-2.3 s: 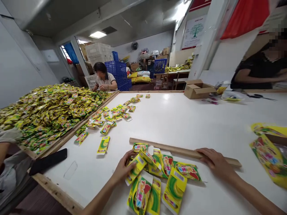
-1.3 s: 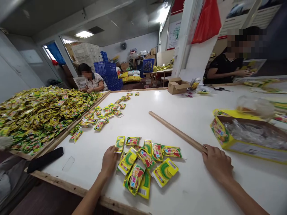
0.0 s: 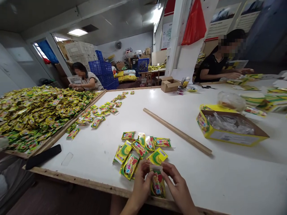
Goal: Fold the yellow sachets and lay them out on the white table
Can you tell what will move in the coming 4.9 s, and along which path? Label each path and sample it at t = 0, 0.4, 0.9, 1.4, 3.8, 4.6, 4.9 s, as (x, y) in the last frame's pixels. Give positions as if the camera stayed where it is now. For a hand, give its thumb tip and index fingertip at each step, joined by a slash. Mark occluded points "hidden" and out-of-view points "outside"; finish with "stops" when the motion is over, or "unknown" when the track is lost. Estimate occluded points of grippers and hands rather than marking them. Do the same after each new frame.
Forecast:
yellow-green sachet: (157, 182) (158, 182) (165, 182) hidden hidden hidden hidden
yellow-green sachet: (139, 169) (139, 169) (139, 169) (139, 169) (134, 168) (145, 175) (158, 172)
left hand: (154, 170)/(153, 164) (156, 170)/(156, 168) (150, 173)/(153, 167) (134, 169)/(133, 164) (134, 170)/(129, 162) (148, 181)/(146, 168) (162, 186)/(153, 166)
right hand: (162, 171)/(160, 166) (161, 170)/(159, 168) (169, 179)/(165, 175) unknown

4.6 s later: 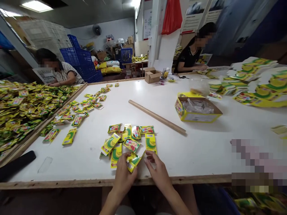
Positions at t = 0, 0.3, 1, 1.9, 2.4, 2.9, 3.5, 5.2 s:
yellow-green sachet: (133, 161) (144, 156) (142, 164) (140, 165) (158, 167) hidden hidden hidden
yellow-green sachet: (132, 145) (132, 145) (132, 145) (132, 145) (132, 145) (137, 147) (133, 165) hidden
left hand: (135, 166)/(132, 155) (147, 168)/(139, 152) (140, 158)/(138, 150) (137, 155)/(138, 155) (137, 153)/(140, 150) (137, 150)/(137, 142) (133, 155)/(134, 153) (114, 147)/(115, 142)
right hand: (146, 158)/(145, 152) (147, 156)/(152, 146) (147, 156)/(145, 155) (142, 154)/(141, 154) (156, 162)/(154, 160) unknown

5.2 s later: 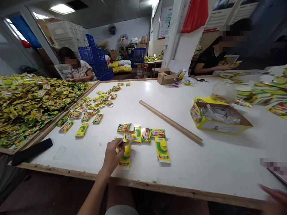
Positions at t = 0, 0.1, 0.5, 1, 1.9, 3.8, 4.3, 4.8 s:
yellow-green sachet: (126, 142) (133, 152) (150, 169) (151, 170) (152, 171) hidden hidden hidden
yellow-green sachet: (125, 156) (125, 156) (125, 156) (125, 156) (125, 156) (140, 159) (146, 167) (141, 168)
left hand: (123, 146)/(125, 142) (134, 154)/(135, 147) (146, 163)/(142, 155) (149, 162)/(150, 159) (149, 160)/(150, 159) (137, 162)/(138, 155) (143, 163)/(141, 156) (138, 160)/(139, 155)

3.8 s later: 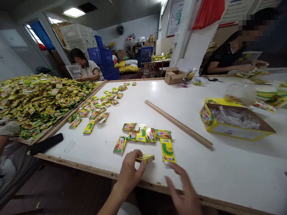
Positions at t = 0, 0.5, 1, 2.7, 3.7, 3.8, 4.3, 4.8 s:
yellow-green sachet: (145, 158) (150, 167) (145, 168) hidden hidden hidden hidden hidden
yellow-green sachet: (120, 145) (120, 145) (120, 145) (138, 158) (148, 168) stops
left hand: (142, 161)/(143, 155) (147, 163)/(145, 156) (142, 160)/(144, 155) (129, 166)/(135, 151) (149, 159)/(148, 151) (150, 160)/(150, 154) (149, 157)/(149, 156) (149, 157)/(150, 158)

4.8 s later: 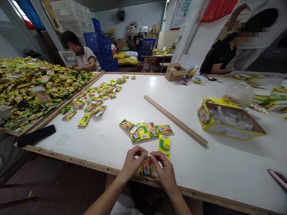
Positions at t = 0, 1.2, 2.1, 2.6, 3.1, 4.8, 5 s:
yellow-green sachet: (165, 145) (165, 149) (156, 167) (155, 169) (156, 167) hidden hidden
yellow-green sachet: (127, 125) (127, 125) (127, 125) (127, 125) (127, 125) (130, 127) (136, 135)
left hand: (147, 153)/(148, 154) (162, 151)/(169, 153) (153, 159)/(156, 157) (156, 158)/(157, 158) (155, 154)/(156, 155) (127, 131)/(133, 122) (139, 142)/(134, 128)
right hand: (152, 156)/(150, 154) (230, 194)/(229, 187) (162, 157)/(158, 154) (160, 160)/(158, 158) (160, 154)/(157, 156) unknown

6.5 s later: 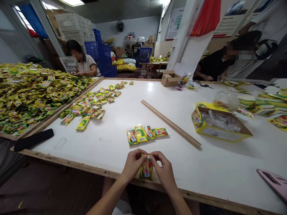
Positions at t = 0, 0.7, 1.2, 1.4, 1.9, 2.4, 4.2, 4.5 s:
yellow-green sachet: (132, 137) (132, 137) (133, 142) (144, 159) (146, 166) (146, 167) hidden hidden
yellow-green sachet: (140, 134) (140, 134) (140, 134) (140, 134) (140, 134) (140, 134) (134, 133) (142, 152)
left hand: (148, 155)/(149, 155) (138, 144)/(137, 136) (132, 140)/(132, 136) (144, 157)/(145, 154) (147, 161)/(144, 154) (145, 159)/(144, 152) (142, 140)/(138, 134) (138, 147)/(138, 145)

